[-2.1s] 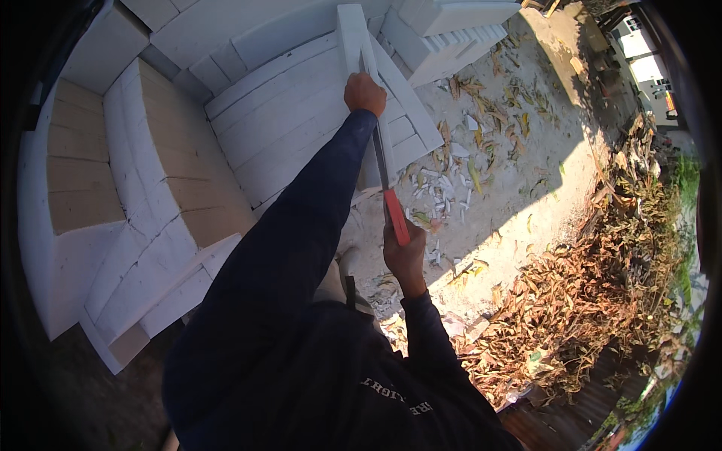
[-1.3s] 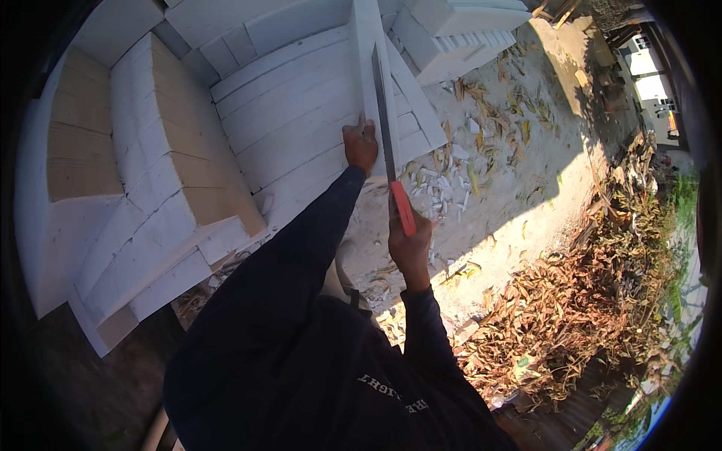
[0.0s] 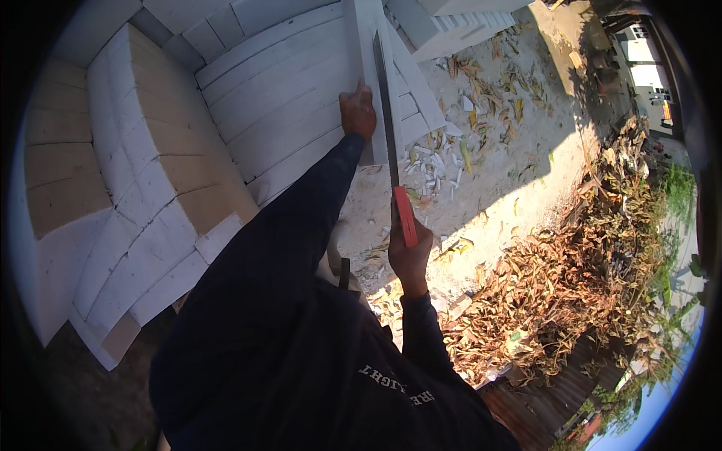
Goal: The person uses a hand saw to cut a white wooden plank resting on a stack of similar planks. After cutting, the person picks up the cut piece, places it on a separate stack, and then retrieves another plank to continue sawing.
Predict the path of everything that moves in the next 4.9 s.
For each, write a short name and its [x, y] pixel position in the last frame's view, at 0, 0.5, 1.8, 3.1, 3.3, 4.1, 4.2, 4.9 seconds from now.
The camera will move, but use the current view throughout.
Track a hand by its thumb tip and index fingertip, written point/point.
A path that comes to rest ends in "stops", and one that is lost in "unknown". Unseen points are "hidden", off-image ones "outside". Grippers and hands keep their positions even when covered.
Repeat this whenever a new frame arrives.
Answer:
hand saw with red handle: [393, 156] [392, 155] [389, 188] [391, 142] [389, 158] [391, 179] [394, 190] [389, 188]
long white plank block: [371, 65] [372, 66] [373, 84] [376, 73] [372, 71] [376, 79] [377, 80] [375, 89]
right hand: [398, 222]/[401, 201] [397, 220]/[394, 215] [393, 249]/[397, 234] [395, 220]/[394, 210] [395, 228]/[394, 220] [396, 244]/[399, 220] [397, 247]/[399, 223] [392, 265]/[398, 241]

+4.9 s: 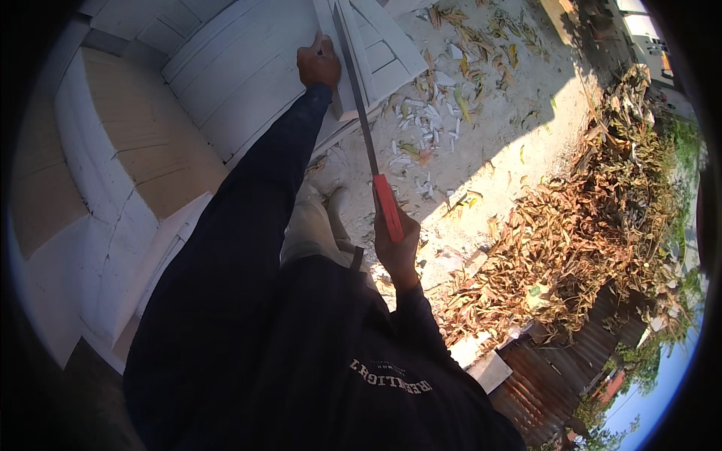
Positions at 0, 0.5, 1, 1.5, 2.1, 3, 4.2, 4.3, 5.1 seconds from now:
hand saw with red handle: [368, 138] [368, 136] [365, 110] [367, 132] [374, 158] [373, 145] [368, 130] [366, 123] [368, 145]
right hand: [383, 223]/[387, 196] [378, 195]/[380, 168] [377, 189]/[379, 171] [382, 206]/[385, 183] [385, 229]/[390, 201] [389, 210]/[389, 195] [390, 217]/[390, 192] [387, 212]/[388, 187] [385, 222]/[389, 202]

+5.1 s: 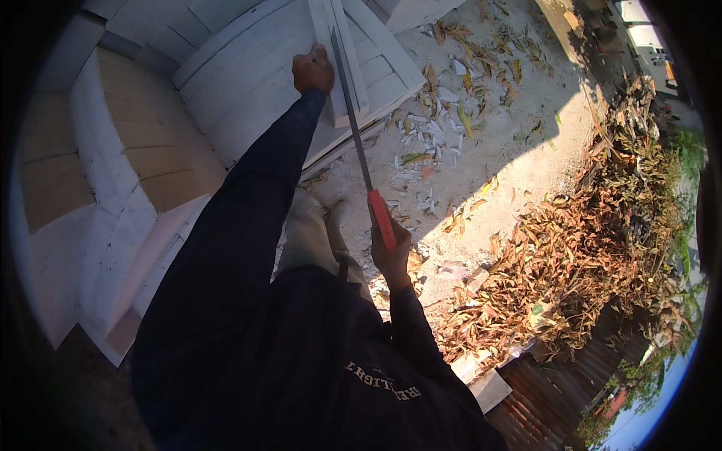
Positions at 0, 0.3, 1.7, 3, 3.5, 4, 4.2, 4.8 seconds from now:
hand saw with red handle: [361, 156] [368, 195] [414, 292] [390, 296] [418, 265] [437, 178] [400, 154] [359, 137]
long white plank block: [337, 51] [335, 52] [317, 38] [333, 59] [332, 63] [337, 55] [340, 52] [350, 51]
left hand: [323, 47]/[319, 51] [319, 48]/[317, 54] [332, 20]/[298, 15] [316, 34]/[347, 48] [321, 40]/[348, 50] [313, 50]/[302, 50] [329, 82]/[325, 73] [338, 88]/[334, 82]
right hand: [377, 231]/[381, 212] [382, 262]/[388, 241] [408, 313]/[408, 309] [382, 322]/[385, 318] [406, 302]/[412, 293] [425, 250]/[432, 235] [402, 237]/[410, 215] [368, 213]/[374, 188]

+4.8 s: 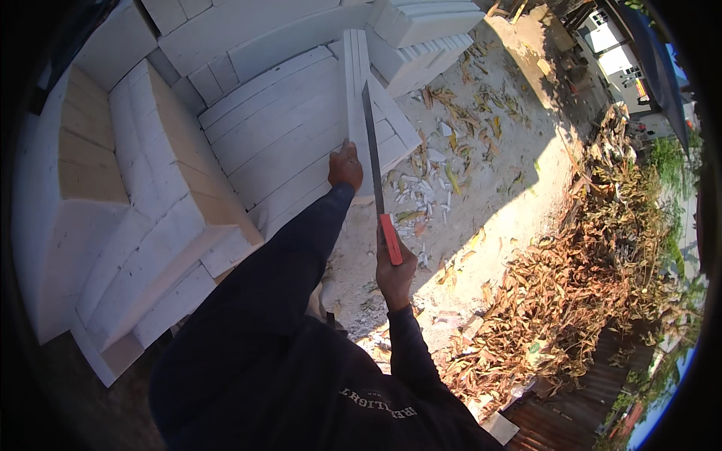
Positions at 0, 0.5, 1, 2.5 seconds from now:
long white plank block: [361, 113] [358, 110] [359, 113] [359, 135]
right hand: [384, 245]/[389, 225] [380, 228]/[383, 206] [375, 237]/[378, 219] [372, 246]/[379, 226]

